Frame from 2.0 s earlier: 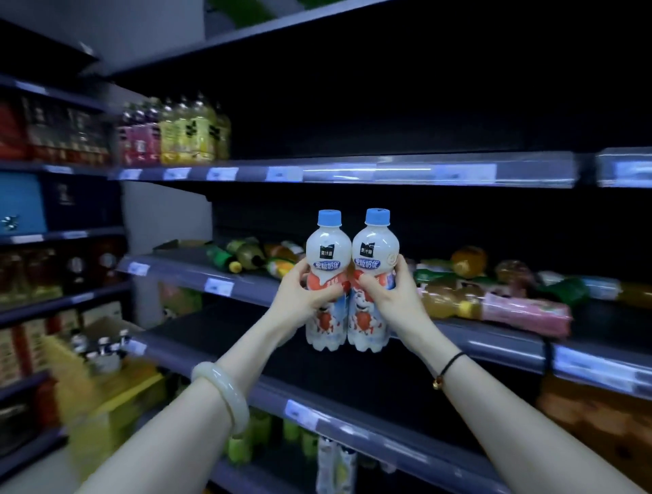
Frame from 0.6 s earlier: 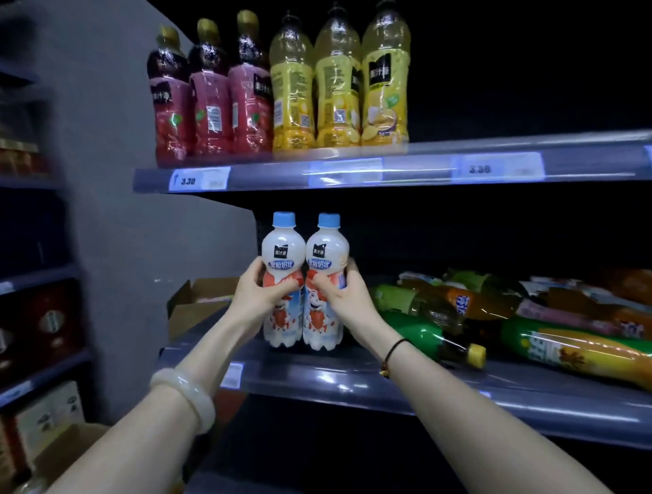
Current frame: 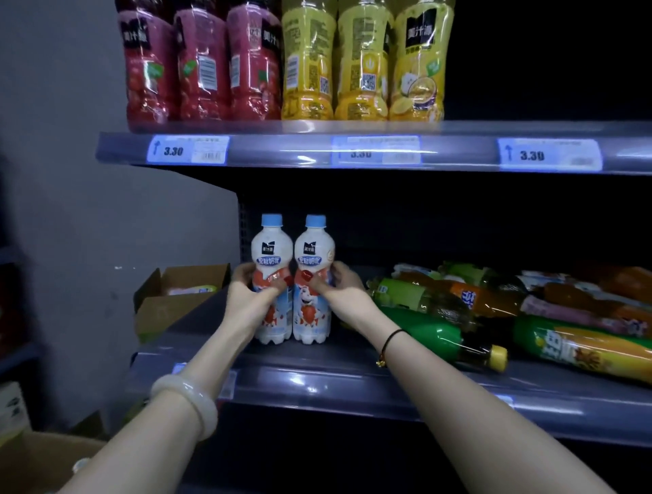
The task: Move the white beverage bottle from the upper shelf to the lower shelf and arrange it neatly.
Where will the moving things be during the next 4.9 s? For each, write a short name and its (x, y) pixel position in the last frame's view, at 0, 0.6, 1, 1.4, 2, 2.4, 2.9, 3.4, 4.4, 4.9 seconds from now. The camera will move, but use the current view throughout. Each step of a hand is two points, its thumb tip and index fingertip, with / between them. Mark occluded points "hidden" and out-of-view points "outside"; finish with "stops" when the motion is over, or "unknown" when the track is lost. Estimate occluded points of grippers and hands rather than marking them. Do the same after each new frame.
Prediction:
green Sprite bottle with yellow cap: (433, 336) (429, 331) (411, 269) (397, 269) stops
pale green bottle with black cap: (420, 299) (420, 299) (420, 299) (420, 299) (467, 296) (462, 283) (447, 283) (449, 283) (449, 284) (490, 272)
pale green bottle with black cap: (474, 276) (474, 276) (474, 276) (474, 276) (474, 276) (474, 276) (474, 276) (475, 279) (522, 246) (560, 267)
left hand: (287, 283)/(262, 266) (421, 356)/(423, 310) (435, 278)/(408, 258) (413, 265)/(387, 255) (468, 330)/(463, 269) (492, 283)/(452, 253) (481, 280)/(441, 260) (479, 280)/(444, 258) (479, 279)/(443, 258) (532, 282)/(480, 238)
right hand: (307, 280)/(316, 271) (426, 356)/(431, 314) (500, 255)/(479, 275) (450, 334)/(457, 288) (498, 280)/(503, 280) (544, 269)/(533, 275) (531, 293)/(526, 293) (526, 288)/(520, 290) (618, 205)/(623, 213) outside/(650, 229)

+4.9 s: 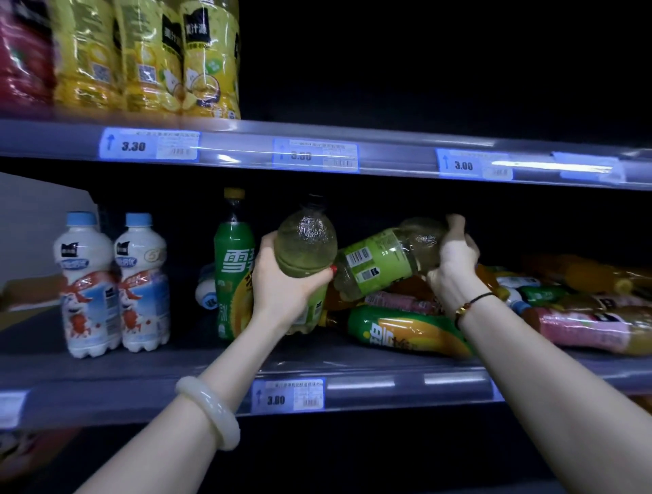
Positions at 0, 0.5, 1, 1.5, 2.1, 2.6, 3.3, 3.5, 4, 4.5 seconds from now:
pale green bottle with black cap: (305, 265) (294, 353) outside outside outside outside outside outside outside hidden
pale green bottle with black cap: (392, 259) (375, 329) outside outside outside outside outside outside outside hidden
left hand: (333, 272)/(294, 234) (336, 353)/(294, 300) outside/(245, 470) outside outside outside outside outside outside (373, 341)/(365, 301)
right hand: (444, 214)/(439, 223) (387, 239)/(388, 254) (327, 428)/(358, 441) outside outside outside outside outside outside (402, 327)/(402, 301)

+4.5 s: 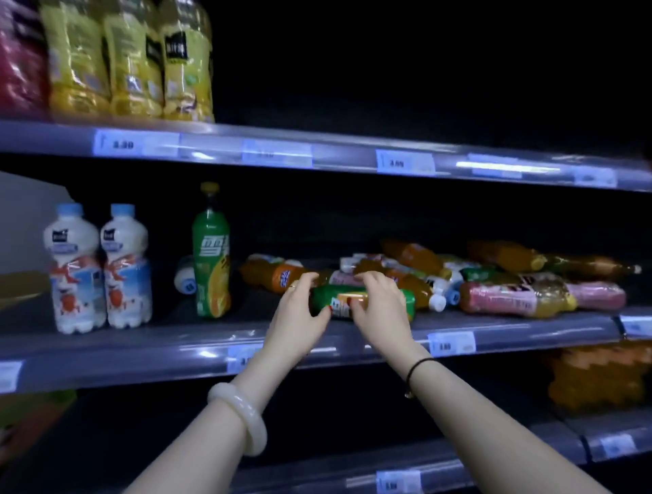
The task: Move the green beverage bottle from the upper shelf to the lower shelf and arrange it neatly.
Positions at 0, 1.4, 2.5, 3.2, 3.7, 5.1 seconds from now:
orange Fanta bottle with white cap: (405, 285) (402, 250) (393, 237) (432, 231) (529, 239) outside
orange Fanta bottle with yellow cap: (416, 257) hidden (430, 237) (473, 230) (597, 256) outside
left hand: (328, 308)/(322, 277) (405, 276)/(394, 246) (407, 252)/(379, 231) (440, 247)/(408, 221) (531, 257)/(481, 217) outside/(644, 373)
right hand: (353, 297)/(354, 277) (420, 226)/(419, 241) (417, 253)/(424, 229) (442, 237)/(458, 215) (547, 240)/(549, 224) outside

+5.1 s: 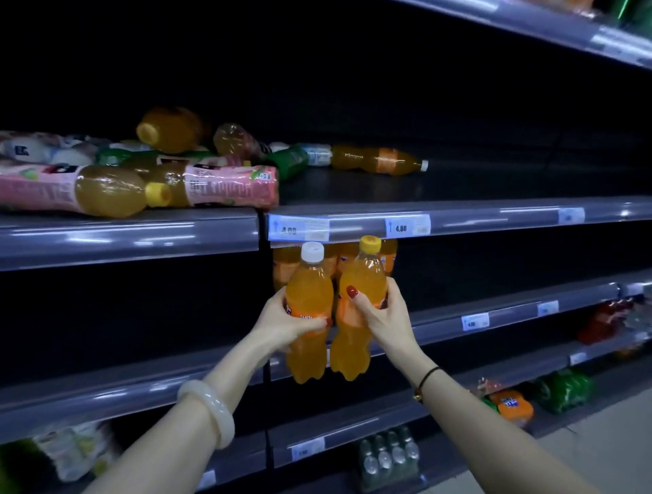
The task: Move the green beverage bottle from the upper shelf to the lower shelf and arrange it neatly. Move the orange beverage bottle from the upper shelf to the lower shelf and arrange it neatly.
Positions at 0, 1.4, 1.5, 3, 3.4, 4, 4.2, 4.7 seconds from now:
orange Fanta bottle with white cap: (309, 313) (265, 295) (265, 294) (295, 288) (300, 286) stops
orange Fanta bottle with yellow cap: (360, 308) (419, 281) (415, 278) (377, 277) (383, 276) stops
left hand: (333, 316)/(307, 286) (295, 288)/(258, 274) (295, 287)/(258, 273) (319, 293)/(294, 271) (331, 293)/(297, 273) (276, 182)/(277, 164) (171, 137)/(164, 110) (144, 147)/(135, 103)
right hand: (351, 290)/(366, 272) (422, 257)/(431, 257) (414, 258)/(423, 255) (373, 276)/(386, 259) (390, 279)/(400, 263) (301, 195)/(296, 184) (215, 157)/(204, 139) (166, 136)/(142, 98)

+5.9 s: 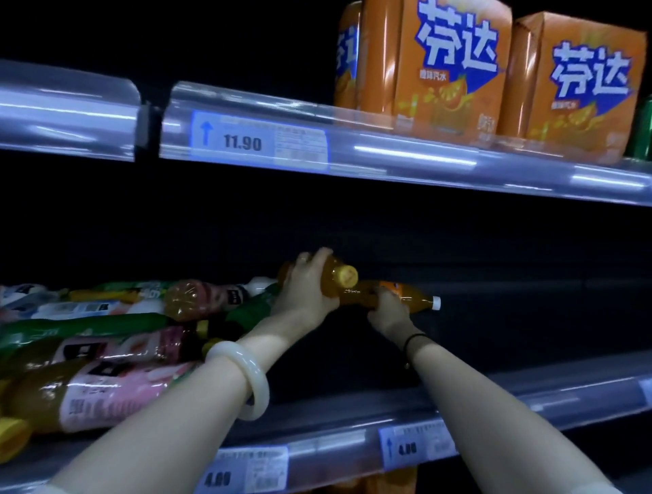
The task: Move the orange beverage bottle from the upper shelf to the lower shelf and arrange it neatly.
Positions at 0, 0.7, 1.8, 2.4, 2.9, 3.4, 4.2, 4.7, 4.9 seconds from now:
orange Fanta bottle with yellow cap: (318, 276) (326, 279) (318, 273) (300, 281) (305, 290) (327, 286) outside outside outside
orange Fanta bottle with white cap: (389, 295) (382, 300) (339, 336) (343, 333) (371, 282) (386, 281) outside outside outside
left hand: (337, 298)/(333, 252) (339, 299)/(334, 256) (342, 278)/(315, 245) (324, 285)/(294, 249) (328, 225)/(295, 222) (353, 323)/(319, 268) outside outside outside
right hand: (371, 313)/(369, 291) (388, 323)/(410, 283) (358, 319)/(340, 293) (346, 368)/(327, 312) (360, 287)/(366, 262) (366, 315)/(393, 267) outside outside outside

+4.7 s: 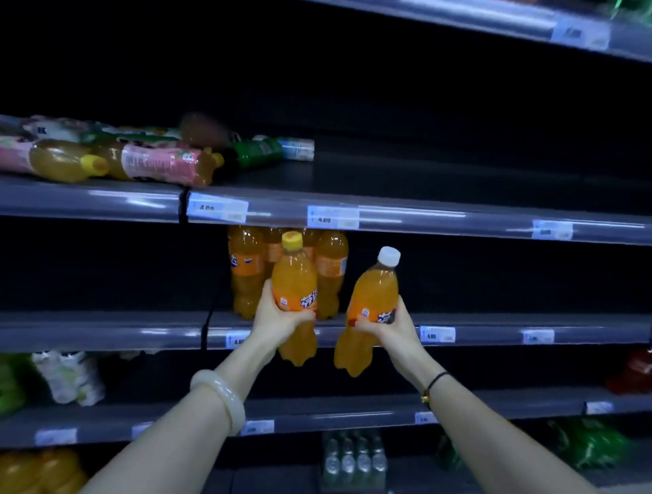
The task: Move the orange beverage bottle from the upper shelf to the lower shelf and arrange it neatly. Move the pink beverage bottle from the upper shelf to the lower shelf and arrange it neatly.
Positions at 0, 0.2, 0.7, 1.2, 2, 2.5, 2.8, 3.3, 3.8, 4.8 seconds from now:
orange Fanta bottle with yellow cap: (295, 298) (292, 294) (297, 274) (279, 271) (298, 271) (301, 270) (298, 275) (298, 275) hidden hidden
orange Fanta bottle with white cap: (368, 311) (362, 301) (381, 284) (384, 279) (362, 273) (363, 274) (364, 271) (364, 271) hidden hidden
pink-label juice bottle with yellow cap: (155, 163) (155, 163) (155, 163) (155, 163) (155, 163) (155, 163) (155, 163) (155, 163) (148, 130) (23, 66)
left hand: (320, 313)/(288, 277) (317, 307)/(283, 276) (316, 286)/(285, 257) (303, 277)/(260, 263) (311, 277)/(292, 261) (309, 266)/(282, 249) (315, 263)/(312, 246) (158, 163)/(164, 142) (101, 105)/(101, 103) (27, 62)/(26, 59)
right hand: (350, 325)/(372, 294) (348, 306)/(365, 284) (365, 285)/(388, 274) (369, 278)/(392, 270) (351, 277)/(370, 261) (357, 277)/(378, 267) (342, 268)/(338, 255) (195, 167)/(194, 156) (151, 152)/(181, 147) (51, 165)/(78, 152)

